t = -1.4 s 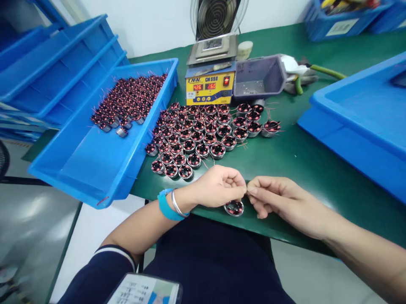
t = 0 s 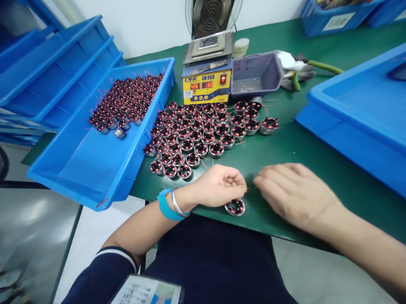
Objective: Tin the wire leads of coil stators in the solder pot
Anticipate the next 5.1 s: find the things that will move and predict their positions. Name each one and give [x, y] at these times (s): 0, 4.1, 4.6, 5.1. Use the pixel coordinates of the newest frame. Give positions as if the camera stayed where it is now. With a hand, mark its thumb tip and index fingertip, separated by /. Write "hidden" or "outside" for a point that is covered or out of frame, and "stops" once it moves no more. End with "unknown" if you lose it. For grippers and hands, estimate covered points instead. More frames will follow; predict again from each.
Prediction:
copper-wound coil stator: [216, 149] [216, 149] [220, 171] [225, 196]

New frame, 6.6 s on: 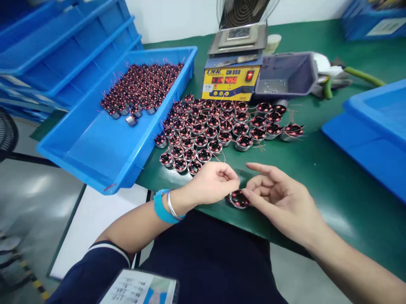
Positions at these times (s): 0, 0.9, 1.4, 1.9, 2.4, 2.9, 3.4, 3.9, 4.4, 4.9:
copper-wound coil stator: [239, 198] [237, 199] [236, 200] [240, 204] [237, 202] [238, 202] [237, 204] [235, 204] [232, 203] [231, 204]
left hand: [240, 184]/[238, 183] [240, 182]/[239, 181] [244, 187]/[242, 184] [250, 191]/[249, 189] [251, 187]/[244, 179] [256, 183]/[255, 184] [257, 185]/[256, 186] [262, 188]/[256, 188] [266, 186]/[257, 186] [266, 188]/[258, 189]
right hand: [239, 188]/[242, 165] [253, 185]/[243, 169] [249, 188]/[243, 175] [258, 183]/[250, 176] [272, 187]/[267, 187] [269, 182]/[261, 185] [277, 176]/[269, 171] [266, 181]/[264, 191] [270, 187]/[261, 188] [270, 190]/[261, 189]

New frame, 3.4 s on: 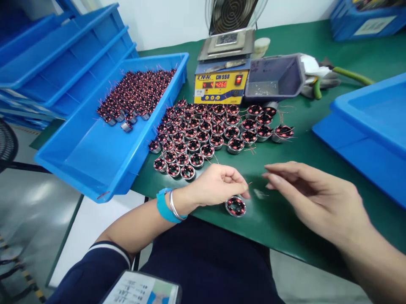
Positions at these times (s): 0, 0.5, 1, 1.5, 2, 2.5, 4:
copper-wound coil stator: [235, 206] [236, 207] [237, 207] [237, 209] [236, 211] [236, 214] [238, 218]
left hand: [247, 188]/[245, 189] [252, 191]/[246, 191] [255, 189]/[247, 190] [255, 191]/[247, 192] [254, 199]/[248, 197] [254, 200]/[249, 199] [255, 207]/[251, 205]
right hand: [264, 178]/[258, 174] [255, 184]/[253, 195] [258, 190]/[250, 191] [259, 193]/[250, 192] [253, 191]/[253, 202] [276, 208]/[254, 204] [274, 211]/[255, 209]

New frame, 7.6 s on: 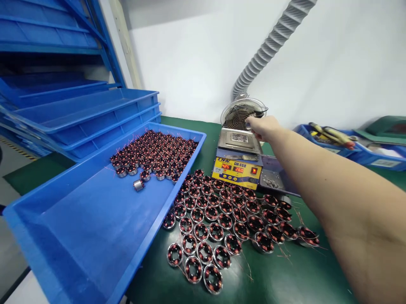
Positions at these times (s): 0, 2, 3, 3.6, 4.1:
copper-wound coil stator: [222, 257] [223, 261] outside outside outside

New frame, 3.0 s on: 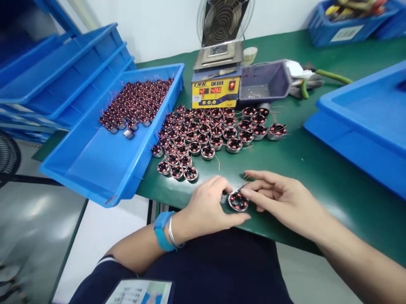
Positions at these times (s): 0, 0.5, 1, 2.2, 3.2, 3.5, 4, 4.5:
left hand: [248, 212]/[230, 196] [245, 189]/[245, 185] [251, 190]/[249, 187] [257, 184]/[250, 184] [264, 185]/[253, 185] [269, 185]/[253, 185] [273, 184]/[255, 186] [271, 187]/[256, 188]
right hand: [241, 192]/[238, 177] [247, 187]/[251, 166] [248, 187]/[248, 177] [259, 181]/[259, 183] [262, 183]/[258, 186] [266, 177]/[263, 183] [267, 186]/[258, 190] [272, 190]/[262, 192]

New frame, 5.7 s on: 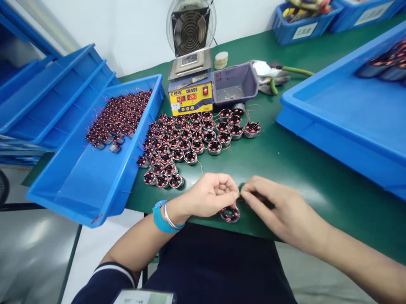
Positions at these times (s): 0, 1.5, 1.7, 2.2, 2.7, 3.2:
copper-wound coil stator: [229, 214] [230, 219] [231, 220] [234, 207] [223, 196] [199, 189]
left hand: [247, 200]/[236, 197] [246, 209]/[239, 206] [245, 208]/[238, 206] [247, 179]/[231, 183] [224, 192]/[211, 180] [170, 164]/[174, 165]
right hand: [242, 189]/[244, 202] [244, 197]/[249, 215] [255, 207]/[242, 206] [231, 209]/[234, 196] [220, 199]/[218, 192] [198, 190]/[190, 181]

